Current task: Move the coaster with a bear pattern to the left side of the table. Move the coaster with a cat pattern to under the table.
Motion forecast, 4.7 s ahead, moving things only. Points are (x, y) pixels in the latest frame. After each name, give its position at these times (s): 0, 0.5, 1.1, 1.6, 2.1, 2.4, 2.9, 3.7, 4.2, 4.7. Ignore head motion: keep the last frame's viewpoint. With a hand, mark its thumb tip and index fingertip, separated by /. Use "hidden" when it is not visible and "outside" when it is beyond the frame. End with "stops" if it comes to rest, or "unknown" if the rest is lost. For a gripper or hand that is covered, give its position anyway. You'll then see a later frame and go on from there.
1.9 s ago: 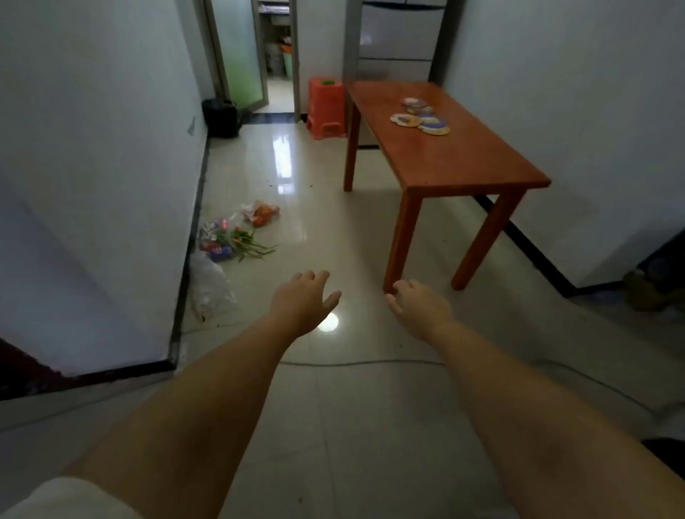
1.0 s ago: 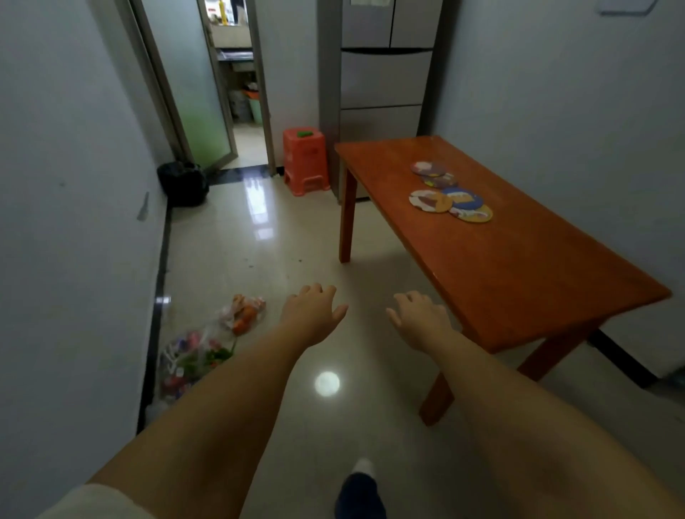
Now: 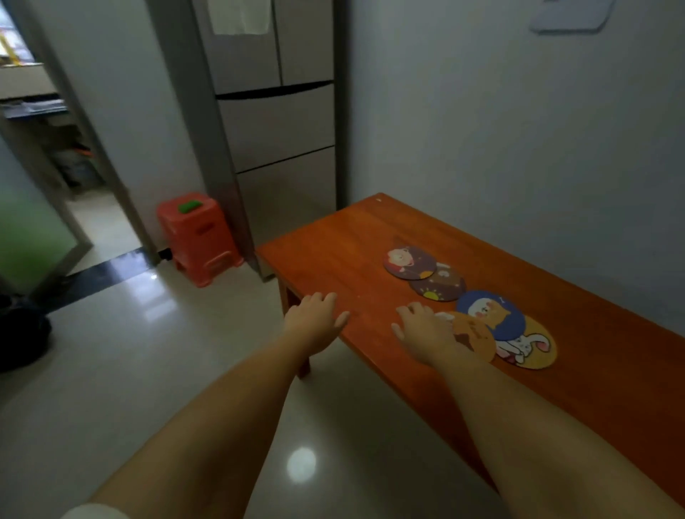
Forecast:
purple coaster with pink bear: (410, 262) (410, 262) (410, 262) (409, 268) (402, 253) (373, 252) (333, 271) (339, 274) stops
left hand: (348, 310)/(332, 291) (375, 248)/(367, 241) (393, 243)/(391, 243) (399, 250)/(394, 250) (385, 243)/(380, 234) (356, 241)/(351, 232) (323, 257)/(318, 250) (353, 247)/(354, 245) (415, 273)/(411, 272) (444, 311)/(434, 311)
right hand: (393, 322)/(399, 311) (420, 266)/(427, 261) (430, 265)/(442, 263) (424, 271)/(437, 281) (425, 260)/(427, 262) (399, 260)/(399, 256) (359, 282)/(356, 277) (385, 274)/(397, 279) (464, 313)/(472, 322) (498, 357)/(505, 367)

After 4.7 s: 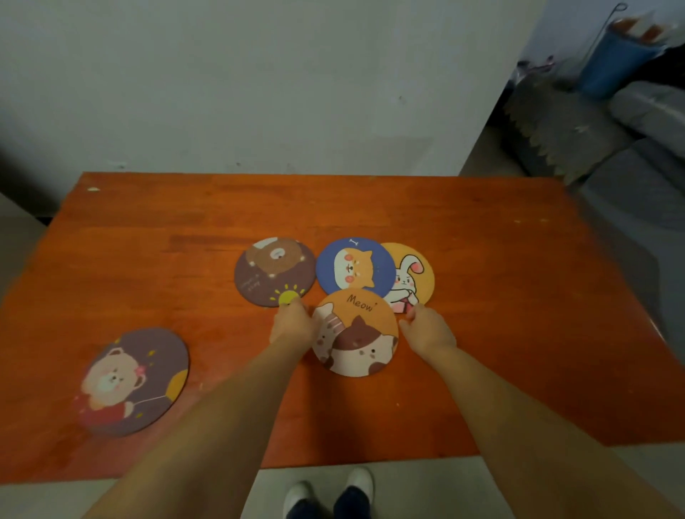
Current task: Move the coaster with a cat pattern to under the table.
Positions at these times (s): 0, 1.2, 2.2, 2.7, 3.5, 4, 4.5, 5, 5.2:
orange Meow cat coaster: (354, 332) (484, 364) stops
blue coaster with shiba dog: (355, 269) (355, 269) (355, 269) (357, 273) (472, 251) outside outside (625, 203) (624, 206)
left hand: (319, 310)/(306, 314) (445, 346)/(446, 344) (365, 298)/(357, 296) (320, 279)/(308, 271) (426, 244)/(431, 244) (618, 312)/(639, 320) (660, 250)/(681, 254) (583, 211)/(604, 212) (594, 228)/(615, 228)
right hand: (401, 318)/(409, 319) (517, 345)/(519, 341) (448, 282)/(451, 278) (392, 266)/(399, 262) (512, 251)/(514, 254) outside outside (637, 192)/(637, 195) (623, 188)/(615, 189)

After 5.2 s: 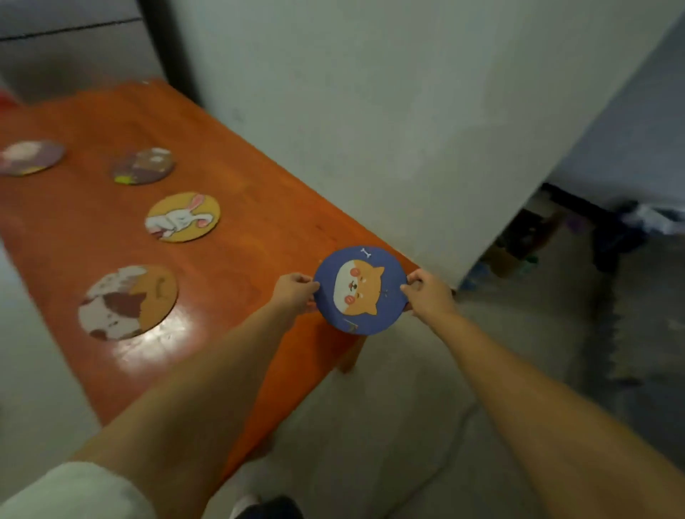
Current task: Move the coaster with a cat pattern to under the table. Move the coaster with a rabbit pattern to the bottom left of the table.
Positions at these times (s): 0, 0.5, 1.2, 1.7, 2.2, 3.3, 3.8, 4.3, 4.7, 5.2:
blue coaster with shiba dog: (360, 290) (311, 298) (295, 325) (292, 316) stops
yellow rabbit coaster: (183, 216) (183, 216) (183, 216) (183, 216) (183, 216) (183, 216) (187, 223) (187, 220) (248, 213) (284, 217)
left hand: (319, 287)/(317, 292) (271, 313)/(270, 316) (256, 345)/(252, 360) (249, 261)/(246, 268) (302, 190)/(308, 192) (208, 205)/(217, 199) (196, 235)/(201, 255) (202, 235)/(199, 241) (261, 228)/(261, 232) (296, 242)/(300, 232)
right hand: (404, 289)/(407, 290) (344, 277)/(345, 278) (317, 302)/(326, 292) (314, 213)/(324, 218) (339, 153)/(344, 166) (199, 153)/(215, 148) (168, 210)/(166, 209) (164, 207)/(162, 211) (223, 204)/(217, 208) (261, 209)/(259, 206)

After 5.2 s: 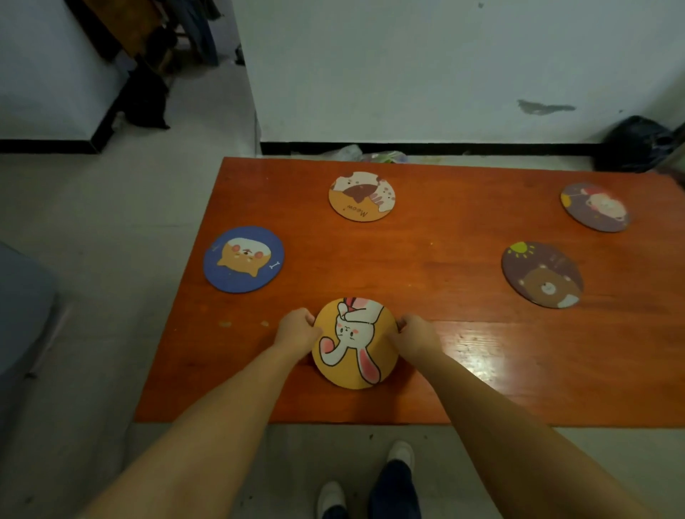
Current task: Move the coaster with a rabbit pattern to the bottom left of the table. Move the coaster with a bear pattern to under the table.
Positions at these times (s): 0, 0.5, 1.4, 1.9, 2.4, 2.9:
brown bear coaster with sun: (543, 274) (543, 274) (543, 274) (542, 276) (623, 292) outside
left hand: (315, 329)/(312, 329) (330, 311)/(325, 306) (511, 268)/(498, 265) (504, 267)/(499, 274) (579, 275)/(590, 273) (636, 336)/(646, 337)
right hand: (390, 332)/(397, 334) (417, 319)/(426, 309) (595, 274)/(593, 270) (568, 271)/(591, 270) (651, 280)/(662, 282) outside

